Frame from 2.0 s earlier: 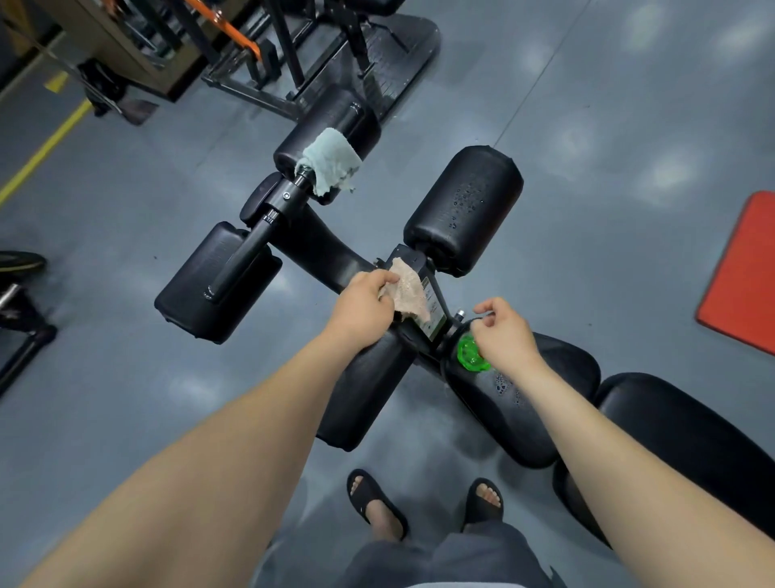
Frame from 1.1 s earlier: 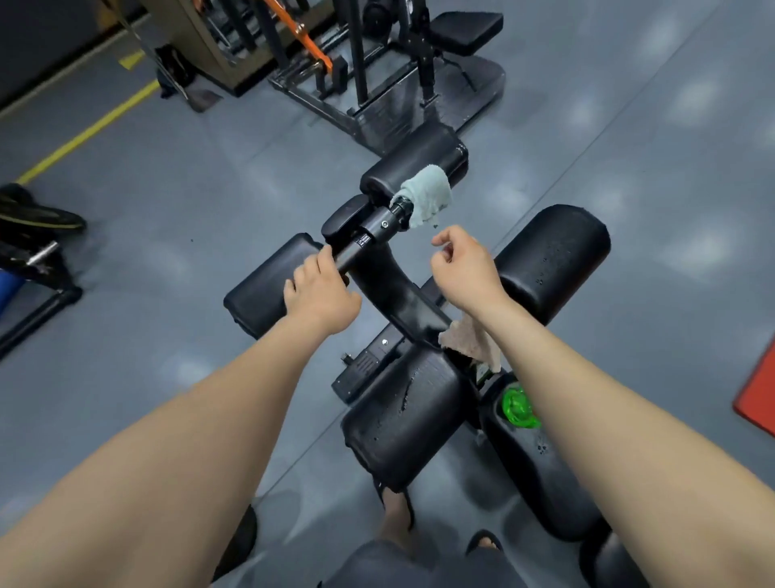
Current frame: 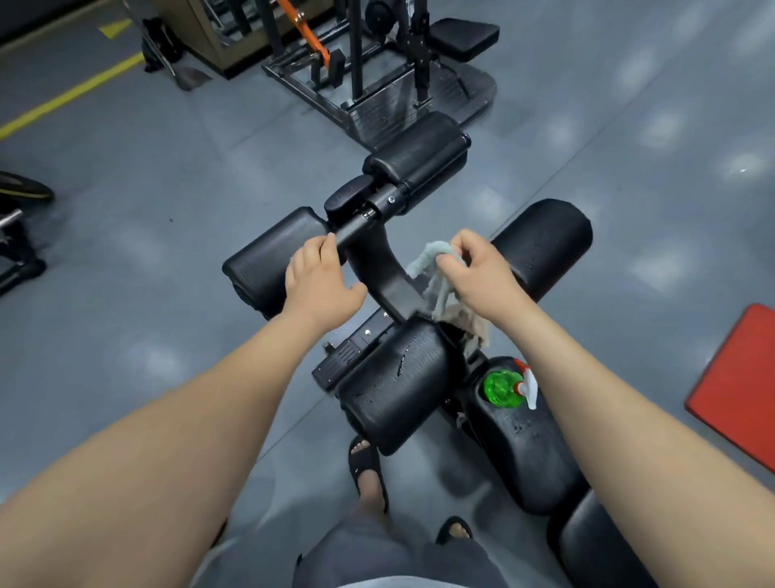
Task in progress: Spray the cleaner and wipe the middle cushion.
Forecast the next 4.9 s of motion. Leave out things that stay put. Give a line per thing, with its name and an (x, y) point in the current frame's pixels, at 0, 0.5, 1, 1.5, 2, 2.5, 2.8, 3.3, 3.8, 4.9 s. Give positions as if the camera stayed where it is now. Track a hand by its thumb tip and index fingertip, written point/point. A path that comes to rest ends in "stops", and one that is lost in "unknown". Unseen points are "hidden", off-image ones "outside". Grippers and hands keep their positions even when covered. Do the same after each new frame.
pale green cloth: (434, 269) (466, 399) (447, 354) (388, 415) (423, 386) (398, 416) (439, 363) (415, 386) (379, 396) (412, 383)
left hand: (359, 283)/(329, 235) (347, 397)/(351, 380) (357, 412)/(348, 388) (351, 403)/(343, 382) (353, 401)/(347, 382) (352, 402)/(348, 384) (358, 412)/(351, 389) (331, 430)/(350, 390) (327, 435)/(350, 391) (331, 444)/(356, 397)
right hand: (443, 257)/(457, 264) (470, 378)/(470, 382) (444, 367)/(447, 348) (392, 437)/(390, 419) (429, 382)/(433, 378) (400, 418)/(402, 408) (441, 358)/(442, 344) (412, 378)/(410, 368) (380, 414)/(378, 406) (410, 376)/(409, 362)

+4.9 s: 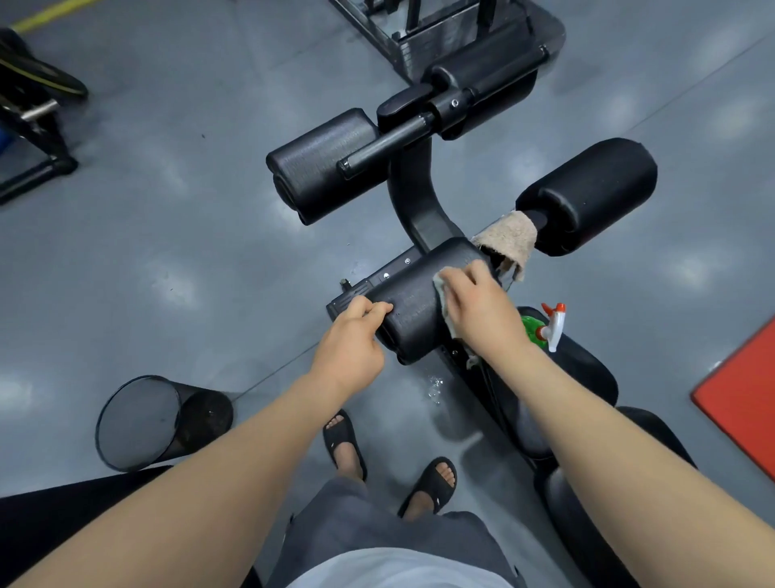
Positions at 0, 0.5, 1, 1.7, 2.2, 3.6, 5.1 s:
pale green cloth: (443, 297) (419, 298) (395, 306) (411, 308) (457, 272) (442, 286) (458, 259)
left hand: (357, 338)/(387, 301) (338, 331)/(371, 304) (346, 326)/(369, 296) (351, 336)/(373, 304) (370, 333)/(377, 309) (351, 314)/(372, 292) (348, 326)/(372, 305)
right hand: (446, 285)/(445, 275) (423, 308)/(420, 299) (398, 324)/(397, 316) (415, 294)/(425, 293) (463, 286)/(461, 268) (451, 292)/(446, 267) (455, 291)/(449, 259)

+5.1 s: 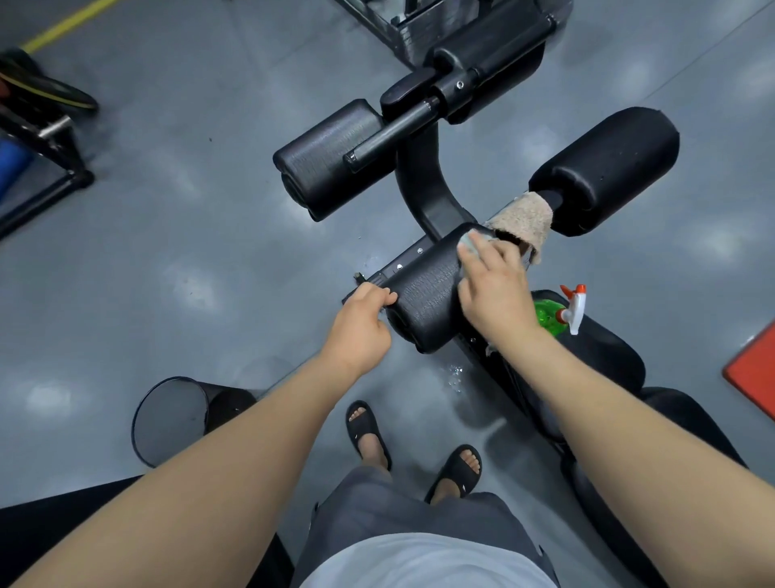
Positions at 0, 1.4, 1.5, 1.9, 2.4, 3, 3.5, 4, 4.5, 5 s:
pale green cloth: (472, 245) (472, 250) (450, 261) (443, 264) (449, 264) (487, 249) (500, 259) (477, 249) (447, 251) (425, 254)
left hand: (365, 319)/(387, 297) (367, 324)/(396, 312) (359, 313)/(388, 298) (367, 306)/(384, 283) (363, 308)/(383, 285) (409, 316)/(394, 301) (424, 331)/(406, 314) (435, 338)/(391, 283) (422, 336)/(394, 286) (398, 343)/(390, 302)
right hand: (471, 278)/(464, 245) (478, 281)/(469, 255) (455, 293)/(441, 273) (444, 281)/(433, 263) (455, 262)/(448, 251) (498, 261)/(491, 235) (509, 267)/(507, 241) (491, 268)/(478, 242) (446, 289)/(427, 269) (440, 286)/(415, 274)

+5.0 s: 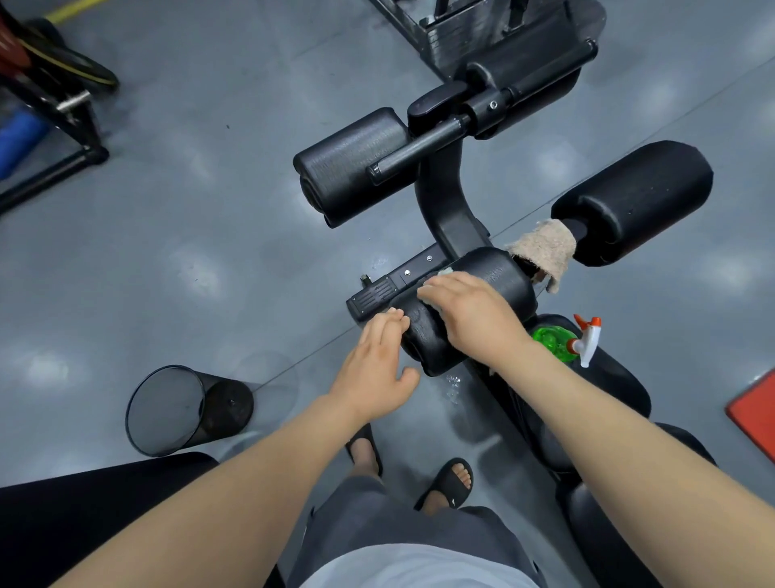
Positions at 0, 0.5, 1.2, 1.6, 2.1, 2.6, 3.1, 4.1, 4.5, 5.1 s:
pale green cloth: (441, 275) (483, 258) (427, 306) (432, 318) (417, 314) (425, 303) (433, 307) (507, 278) (439, 320) (452, 299)
left hand: (405, 365)/(400, 321) (397, 365)/(401, 324) (367, 327)/(390, 307) (371, 336)/(391, 311) (374, 345)/(396, 315) (373, 349)/(397, 318) (377, 350)/(398, 323) (387, 391)/(408, 341) (384, 378)/(403, 332) (393, 325)/(400, 304)
right hand: (453, 310)/(429, 294) (505, 277)/(482, 259) (436, 350)/(411, 323) (437, 350)/(417, 324) (439, 339)/(420, 315) (448, 325)/(427, 305) (459, 328)/(436, 313) (519, 281)/(503, 271) (438, 348)/(417, 322) (455, 326)/(438, 299)

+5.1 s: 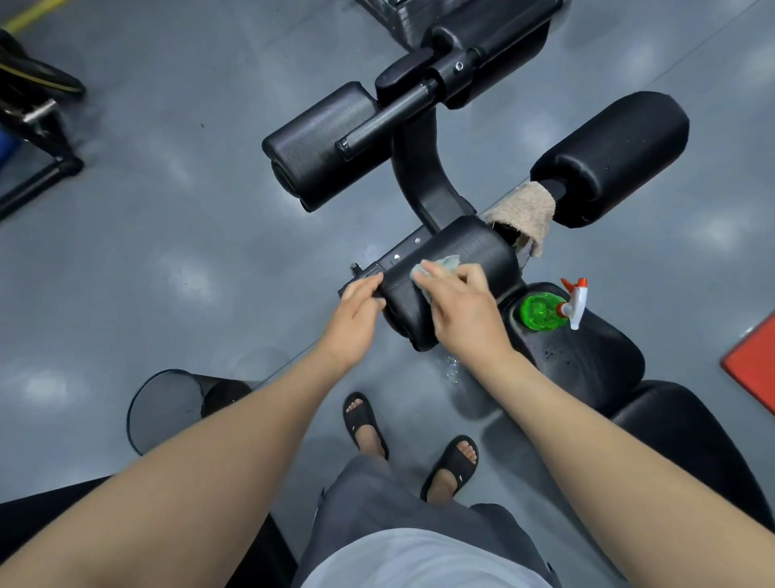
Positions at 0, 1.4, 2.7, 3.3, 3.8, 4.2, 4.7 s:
pale green cloth: (434, 269) (461, 275) (433, 298) (448, 274) (439, 291) (454, 303) (461, 302)
left hand: (377, 302)/(383, 281) (383, 275)/(387, 296) (386, 254)/(384, 255) (453, 211)/(426, 222) (420, 239)/(411, 225) (457, 245)/(433, 231) (462, 241)/(442, 227)
right hand: (439, 296)/(420, 271) (464, 277)/(454, 259) (457, 296)/(444, 277) (458, 301)/(456, 302) (499, 293)/(501, 307) (573, 302)/(584, 320) (579, 297)/(588, 306)

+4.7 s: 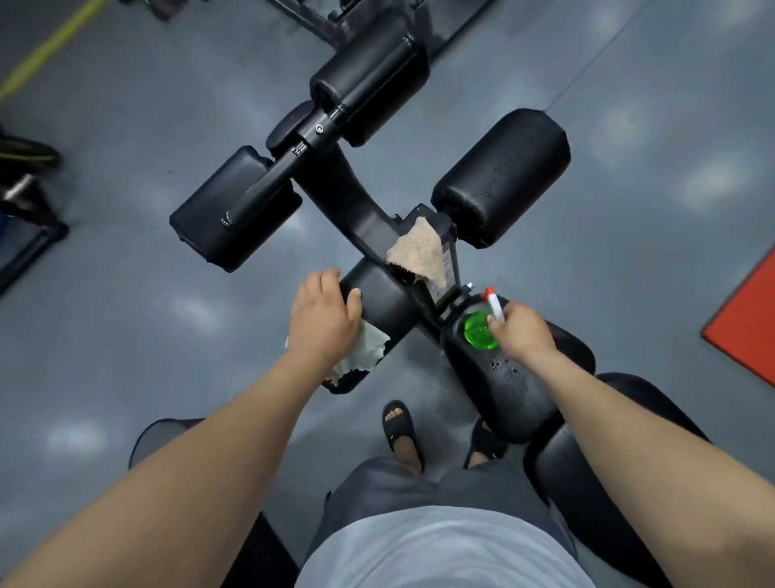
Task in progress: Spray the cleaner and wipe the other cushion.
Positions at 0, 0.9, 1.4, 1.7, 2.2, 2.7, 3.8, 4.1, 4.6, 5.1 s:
pale green cloth: (360, 349) (394, 344) stops
green spray bottle: (483, 329) (533, 301) (561, 290) (582, 278) (583, 278) (583, 290) (576, 298) (565, 285) (564, 300) (571, 305)
left hand: (352, 291)/(337, 277) (504, 222)/(505, 215) (476, 227)/(466, 192) (476, 209)/(455, 194) (472, 195)/(447, 204) (462, 190)/(441, 177) (469, 191)/(447, 170) (473, 190)/(456, 175) (456, 181)/(443, 171) (458, 185)/(438, 171)
right hand: (492, 317)/(501, 325) (518, 275)/(522, 262) (549, 244)/(553, 237) (566, 224)/(561, 220) (561, 217)/(570, 228) (562, 225)/(559, 233) (564, 230)/(555, 227) (561, 218)/(550, 220) (557, 231)/(537, 227) (561, 235)/(551, 226)

